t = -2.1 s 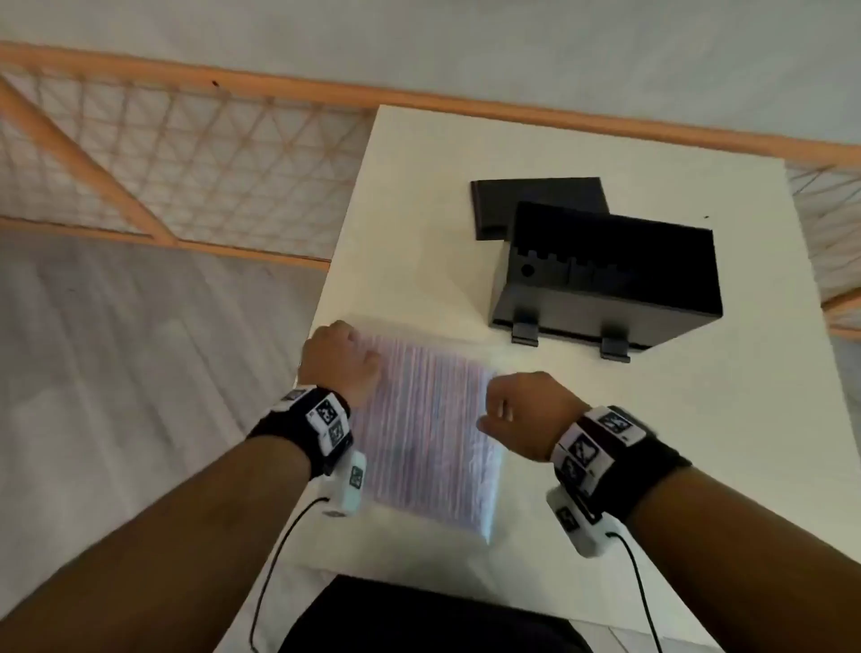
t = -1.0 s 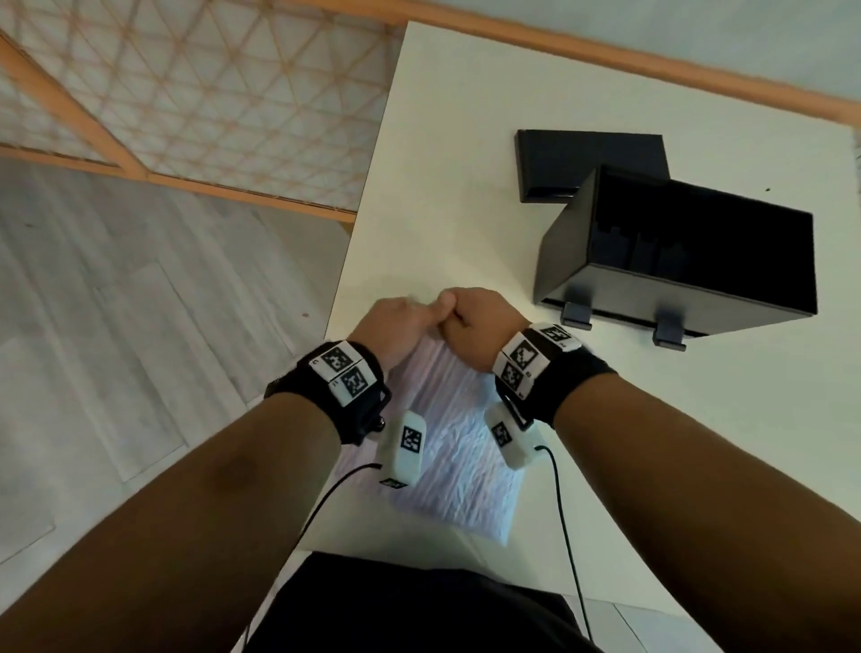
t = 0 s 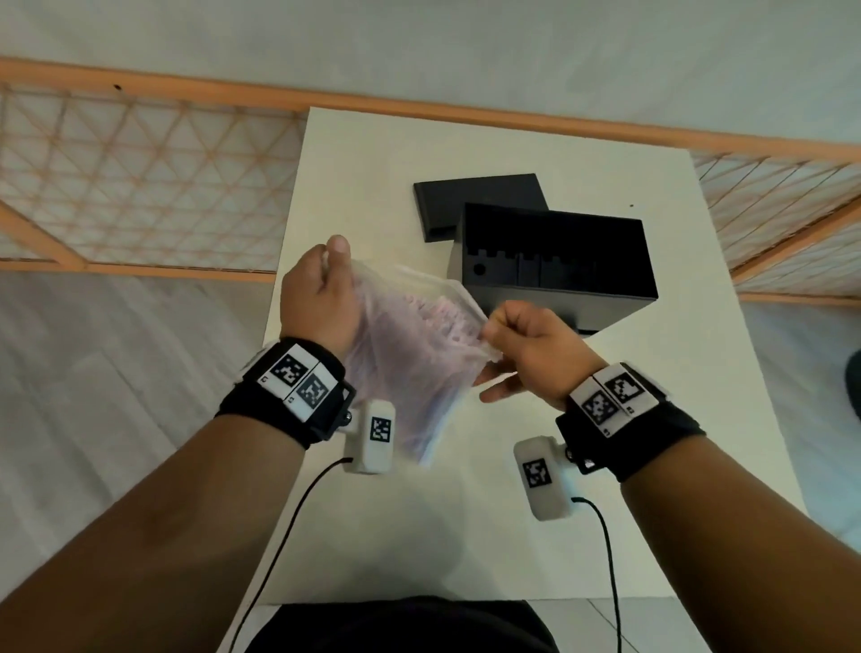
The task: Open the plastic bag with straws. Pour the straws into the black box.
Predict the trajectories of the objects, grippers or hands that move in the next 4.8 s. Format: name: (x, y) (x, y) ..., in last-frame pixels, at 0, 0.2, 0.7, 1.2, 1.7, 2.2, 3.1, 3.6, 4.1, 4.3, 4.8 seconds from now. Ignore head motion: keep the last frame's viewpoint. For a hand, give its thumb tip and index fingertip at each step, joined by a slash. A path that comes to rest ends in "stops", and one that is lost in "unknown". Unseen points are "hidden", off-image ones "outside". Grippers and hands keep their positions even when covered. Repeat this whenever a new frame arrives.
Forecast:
clear plastic bag: (414, 357) (393, 307) (328, 265) (451, 174) (537, 87) (543, 143) (567, 131) (562, 148) (557, 140) (553, 140) (568, 126)
bunch of pink and blue striped straws: (413, 361) (387, 298) (312, 249) (518, 148) (626, 60) (607, 147) (644, 174) (621, 194) (617, 206) (604, 207) (635, 207)
left hand: (337, 237)/(342, 285) (310, 235)/(338, 272) (227, 247)/(299, 251) (423, 140)/(462, 171) (579, 213)/(541, 147) (543, 255)/(514, 184) (534, 109)/(529, 99) (575, 217)/(532, 181) (502, 229)/(461, 184) (502, 229)/(441, 224) (492, 176)/(444, 122)
right hand: (483, 325)/(490, 341) (451, 274)/(454, 296) (366, 216)/(381, 227) (498, 119)/(526, 149) (543, 183)/(552, 83) (551, 237)/(575, 156) (617, 146)/(614, 116) (623, 133)/(617, 148) (638, 128)/(633, 138) (637, 126)/(630, 139) (653, 119)/(647, 130)

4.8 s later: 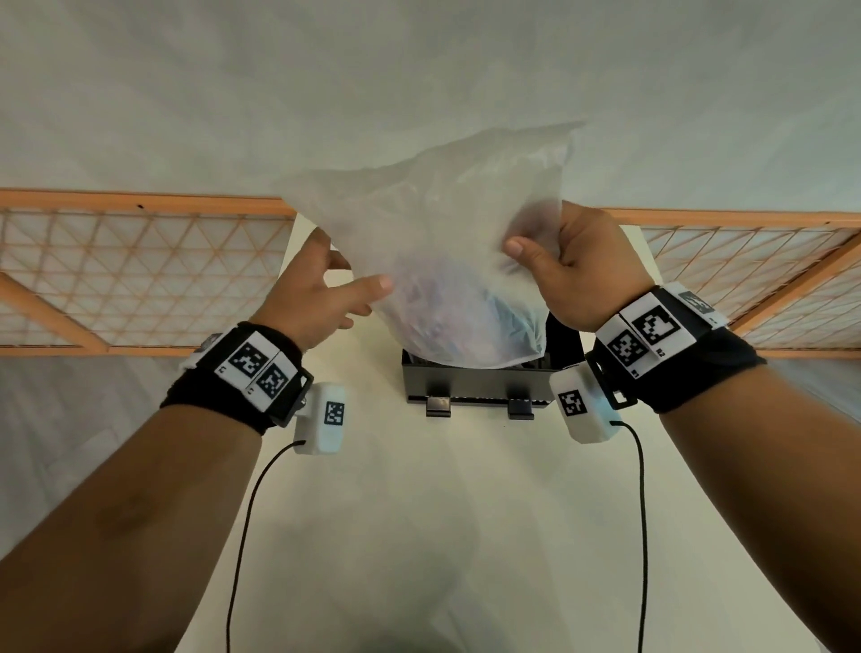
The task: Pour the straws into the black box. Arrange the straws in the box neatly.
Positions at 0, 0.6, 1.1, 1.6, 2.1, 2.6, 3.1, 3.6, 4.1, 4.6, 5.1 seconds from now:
clear plastic bag: (451, 242) (453, 212) (450, 178) (438, 137) (429, 104) (328, 160) (269, 270) (360, 417) (352, 421) (338, 416) (320, 410)
bunch of pink and blue striped straws: (460, 316) (460, 316) (460, 316) (460, 316) (460, 316) (460, 316) (460, 316) (460, 316) (460, 316) (460, 316) (433, 378)
open black box: (491, 368) (491, 368) (491, 368) (491, 368) (491, 368) (491, 368) (491, 368) (494, 349) (495, 353) (494, 417) (500, 421)
left hand: (395, 283)/(365, 238) (407, 299)/(360, 220) (372, 239)/(378, 227) (317, 202)/(370, 169) (479, 217)/(425, 123) (395, 226)/(369, 136) (252, 271)/(227, 247) (355, 397)/(338, 425) (361, 448)/(357, 417) (361, 435)/(365, 396) (388, 456)/(391, 398)
right hand: (517, 234)/(514, 242) (522, 203)/(523, 212) (530, 157)/(530, 163) (564, 61)/(561, 53) (521, 82)/(507, 134) (398, 229)/(392, 198) (486, 336)/(494, 324) (500, 385)/(500, 363) (500, 381)/(496, 366) (505, 491)/(497, 459) (456, 474)/(492, 432)

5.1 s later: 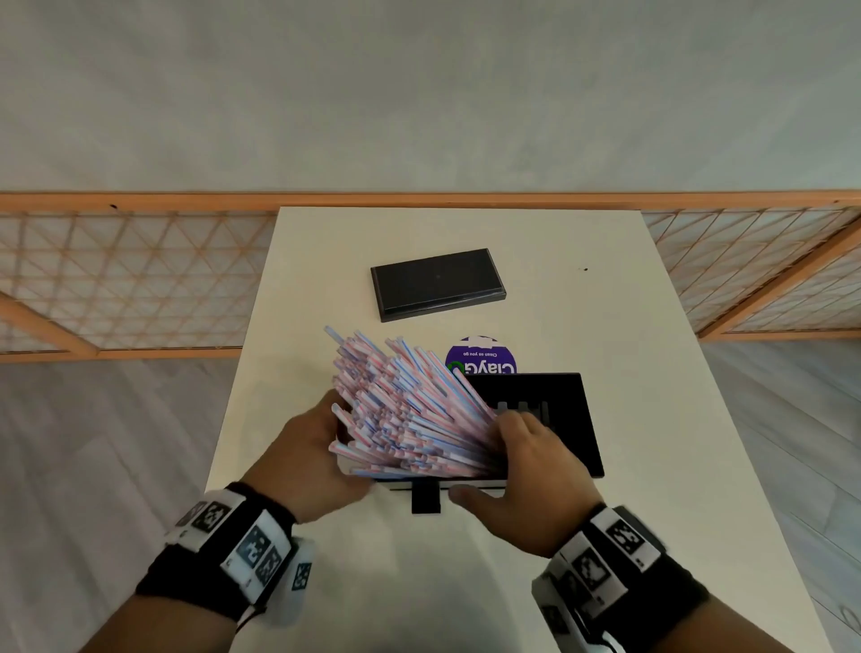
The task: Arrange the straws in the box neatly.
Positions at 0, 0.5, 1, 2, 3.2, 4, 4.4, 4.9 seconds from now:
clear plastic bag: (301, 439) (264, 446) stops
bunch of pink and blue striped straws: (410, 413) (428, 413) (431, 402) (416, 401) (418, 388) (413, 388) (419, 389) (422, 403)
left hand: (376, 473)/(379, 409) (449, 485)/(420, 363) (457, 438)/(421, 356) (410, 403)/(415, 428) (442, 413)/(429, 443) (440, 428)/(416, 427) (438, 451)/(409, 423) (439, 481)/(403, 431)
right hand: (449, 493)/(487, 444) (416, 485)/(434, 385) (422, 471)/(431, 385) (461, 469)/(480, 457) (450, 472)/(485, 478) (409, 487)/(437, 469) (418, 487)/(444, 468) (574, 457)/(578, 431)

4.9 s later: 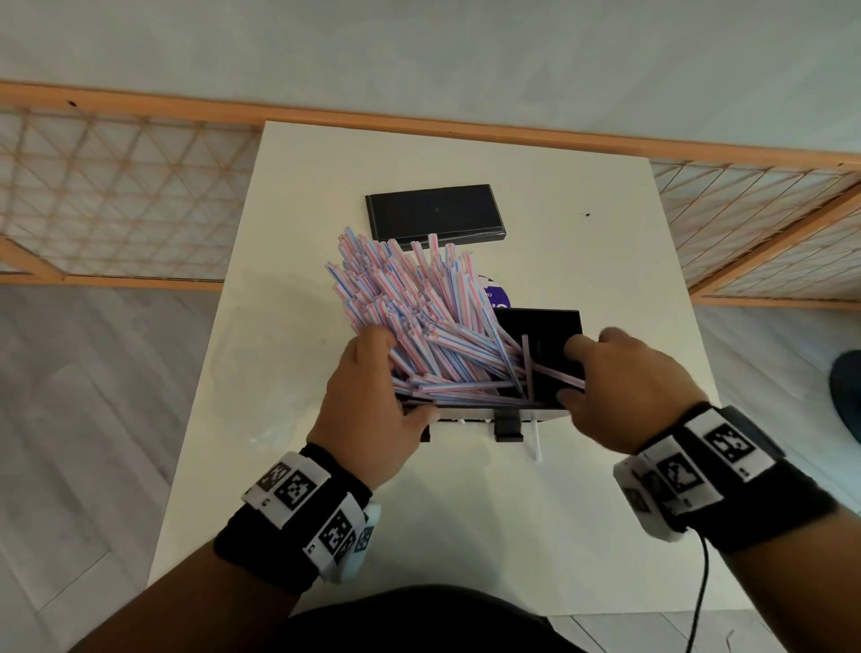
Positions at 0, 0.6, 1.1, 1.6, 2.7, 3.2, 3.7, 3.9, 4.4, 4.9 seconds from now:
bunch of pink and blue striped straws: (424, 327) (427, 328) (426, 325) (422, 325) (419, 323) (415, 324) (412, 319) (413, 321) (413, 323) (400, 305)
left hand: (435, 407)/(402, 355) (437, 393)/(406, 363) (435, 392)/(404, 366) (435, 403)/(404, 367) (428, 385)/(401, 367) (436, 401)/(402, 366) (413, 363)/(380, 331) (409, 349)/(373, 314) (425, 356)/(379, 276) (481, 345)/(469, 311)
right hand: (569, 389)/(575, 366) (529, 335)/(538, 344) (505, 387)/(528, 381) (503, 380)/(512, 366) (505, 388)/(482, 358) (477, 371)/(482, 368) (486, 377)/(479, 357) (482, 381)/(476, 341) (474, 371)/(493, 377) (445, 386)/(447, 383)

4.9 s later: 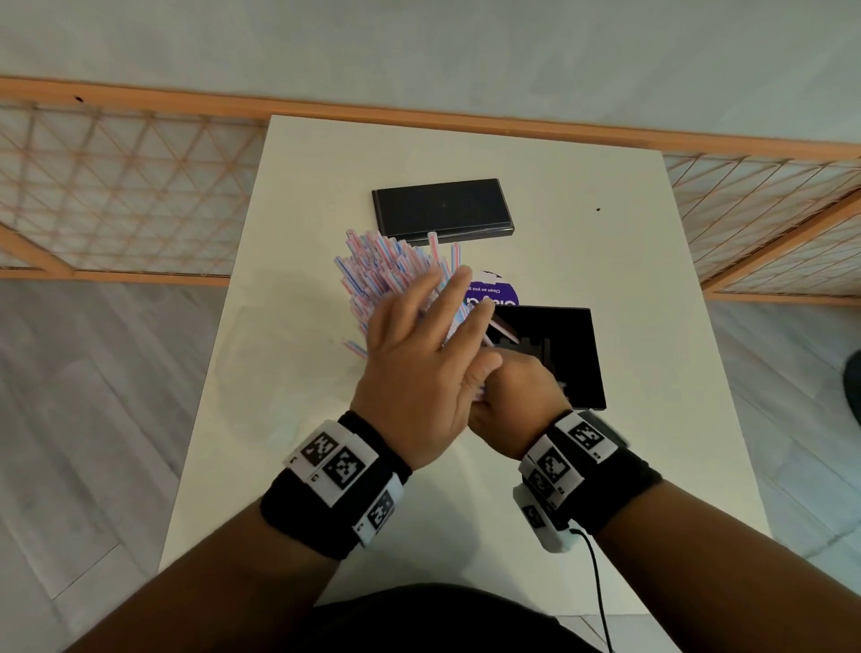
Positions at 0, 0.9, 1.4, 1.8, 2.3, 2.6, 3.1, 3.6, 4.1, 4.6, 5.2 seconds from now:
bunch of pink and blue striped straws: (408, 303) (415, 321) (408, 293) (408, 306) (399, 304) (398, 300) (408, 304) (412, 323) (432, 312) (413, 330) (407, 316)
left hand: (490, 344)/(478, 309) (450, 371)/(359, 284) (480, 362)/(478, 316) (571, 343)/(554, 332) (552, 335)/(541, 341) (523, 322)/(523, 318) (523, 371)/(517, 326) (392, 262)/(367, 260) (451, 304)/(425, 272) (362, 284)/(378, 278) (454, 371)/(438, 352)
right hand: (453, 386)/(455, 381) (450, 380)/(483, 352) (456, 398)/(473, 381) (463, 438)/(462, 391) (488, 429)/(493, 381) (496, 421)/(500, 382) (474, 415)/(483, 335) (436, 391)/(471, 347) (431, 376)/(463, 291) (451, 407)/(482, 368) (416, 398)/(453, 364)

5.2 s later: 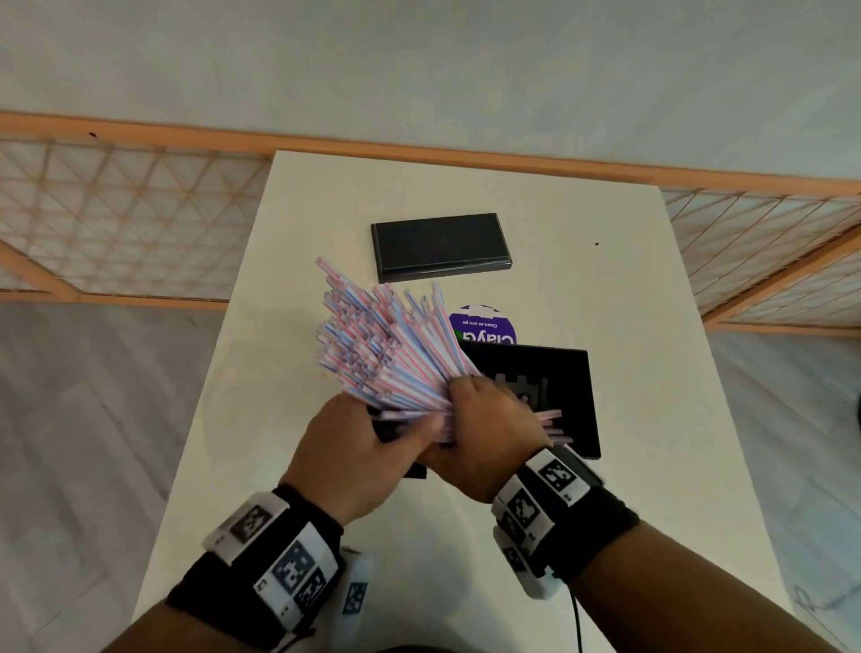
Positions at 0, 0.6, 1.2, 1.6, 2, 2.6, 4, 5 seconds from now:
bunch of pink and blue striped straws: (397, 357) (398, 360) (409, 354) (411, 342) (411, 346) (418, 354) (426, 346) (425, 345)
left hand: (442, 417)/(427, 394) (417, 406)/(401, 410) (420, 360)/(406, 417) (435, 370)/(423, 394) (431, 365)/(417, 392) (381, 393)/(377, 411) (408, 391)/(380, 381) (392, 384)/(370, 420)
right hand: (403, 443)/(445, 404) (410, 453)/(457, 409) (421, 446)/(444, 425) (422, 432)/(456, 436) (416, 437)/(427, 401) (459, 473)/(463, 440) (418, 466)/(425, 439) (399, 445)/(399, 419)

